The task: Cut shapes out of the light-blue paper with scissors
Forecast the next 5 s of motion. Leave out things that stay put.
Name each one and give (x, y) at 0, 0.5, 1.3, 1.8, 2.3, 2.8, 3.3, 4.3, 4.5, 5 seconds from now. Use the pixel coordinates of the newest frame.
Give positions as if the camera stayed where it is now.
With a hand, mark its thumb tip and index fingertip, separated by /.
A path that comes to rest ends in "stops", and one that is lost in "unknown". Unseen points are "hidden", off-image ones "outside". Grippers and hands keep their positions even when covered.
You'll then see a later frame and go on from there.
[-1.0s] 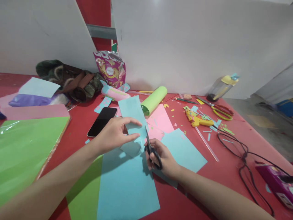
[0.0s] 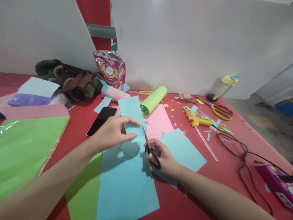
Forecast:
light-blue paper piece: (132, 116) (133, 117) (138, 121) (138, 121) (138, 121) (137, 121) (137, 121) (138, 120) (138, 123) (141, 132)
light-blue rounded paper template: (135, 130) (136, 131) (140, 134) (139, 134) (139, 134) (139, 134) (139, 134) (139, 135) (139, 136) (142, 140)
left hand: (137, 135)/(138, 127) (138, 135)/(139, 129) (142, 141)/(144, 134) (142, 141)/(143, 134) (142, 141)/(143, 134) (142, 141)/(143, 134) (141, 141)/(142, 132) (141, 142)/(143, 130) (141, 144)/(144, 133) (143, 149)/(148, 138)
right hand: (150, 155)/(146, 147) (150, 153)/(145, 146) (153, 151)/(148, 147) (152, 150)/(148, 146) (151, 151)/(148, 145) (151, 152)/(149, 145) (151, 151)/(149, 145) (152, 152)/(148, 146) (153, 151)/(148, 146) (155, 150)/(147, 145)

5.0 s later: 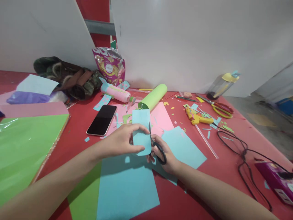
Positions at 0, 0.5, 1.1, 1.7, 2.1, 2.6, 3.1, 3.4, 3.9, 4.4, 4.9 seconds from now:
light-blue paper piece: (141, 130) (142, 130) (142, 130) (142, 130) (142, 131) (142, 130) (142, 131) (142, 131) (144, 136) (146, 138) (146, 138)
light-blue rounded paper template: (142, 137) (142, 138) (142, 137) (142, 137) (143, 137) (143, 136) (143, 137) (143, 137) (145, 142) (146, 143) (146, 143)
left hand: (144, 147)/(148, 136) (144, 147)/(149, 136) (145, 147)/(148, 135) (145, 145)/(148, 134) (145, 146)/(148, 133) (145, 145)/(148, 129) (145, 146)/(148, 129) (145, 146)/(149, 130) (146, 152)/(152, 136) (147, 155)/(153, 137) (148, 155)/(154, 136)

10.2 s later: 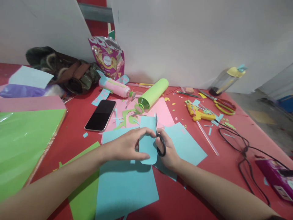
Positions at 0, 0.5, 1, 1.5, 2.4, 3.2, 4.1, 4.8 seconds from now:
black-handled scissors: (159, 137) (158, 136) (164, 128) (157, 134) (159, 135) (154, 136) (149, 143) (149, 143)
light-blue paper piece: (148, 139) (147, 139) (146, 149) (136, 157) (143, 149) (130, 132) stops
light-blue rounded paper template: (148, 145) (147, 144) (145, 153) (134, 161) hidden hidden hidden hidden
left hand: (150, 157)/(154, 137) (149, 156)/(154, 138) (143, 164)/(154, 147) (129, 168)/(145, 156) (147, 135)/(145, 144) (135, 120)/(127, 129) (134, 118)/(128, 127) (136, 119)/(131, 129)
right hand: (157, 136)/(153, 135) (156, 136)/(153, 134) (155, 132)/(160, 125) (148, 142)/(154, 131) (150, 141)/(157, 132) (154, 137)/(151, 133) (150, 147)/(144, 140) (149, 147)/(144, 141)

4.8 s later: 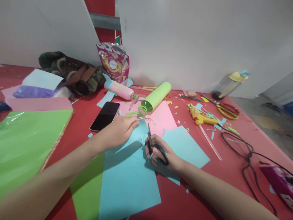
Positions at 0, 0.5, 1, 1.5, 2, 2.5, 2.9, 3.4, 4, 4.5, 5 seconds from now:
light-blue paper piece: (135, 134) (134, 135) (134, 135) (133, 136) (133, 136) (133, 137) (132, 137) (132, 140) stops
left hand: (140, 122)/(135, 131) (139, 122)/(133, 131) (138, 122)/(132, 131) (139, 123)/(130, 132) (139, 124)/(131, 132) (139, 124)/(131, 132) (139, 124)/(130, 132) (139, 126)/(130, 133) (140, 127)/(130, 134) stops

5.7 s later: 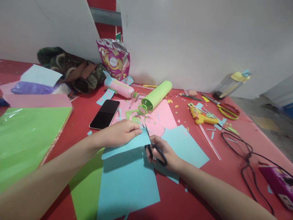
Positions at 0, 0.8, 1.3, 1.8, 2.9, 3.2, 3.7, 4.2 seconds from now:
black-handled scissors: (152, 147) (152, 146) (155, 140) (160, 138) (183, 142) (186, 140) (201, 133) (179, 136)
light-blue paper piece: (131, 143) (131, 143) (129, 144) (131, 145) (161, 150) (161, 151) (187, 159) (188, 165)
light-blue rounded paper template: hidden hidden hidden hidden (111, 139) (109, 142) (130, 151) hidden
left hand: (143, 131)/(132, 137) (142, 131)/(132, 136) (142, 130)/(132, 136) (141, 136)/(132, 136) (114, 123)/(116, 124) (115, 123)/(114, 129) (136, 159)/(133, 155) (141, 166)/(146, 158)
right hand: (153, 150)/(149, 146) (151, 152)/(149, 146) (150, 145)/(151, 132) (161, 143)/(159, 131) (174, 144)/(186, 135) (177, 145)/(187, 134) (191, 142)/(197, 130) (179, 144)/(178, 134)

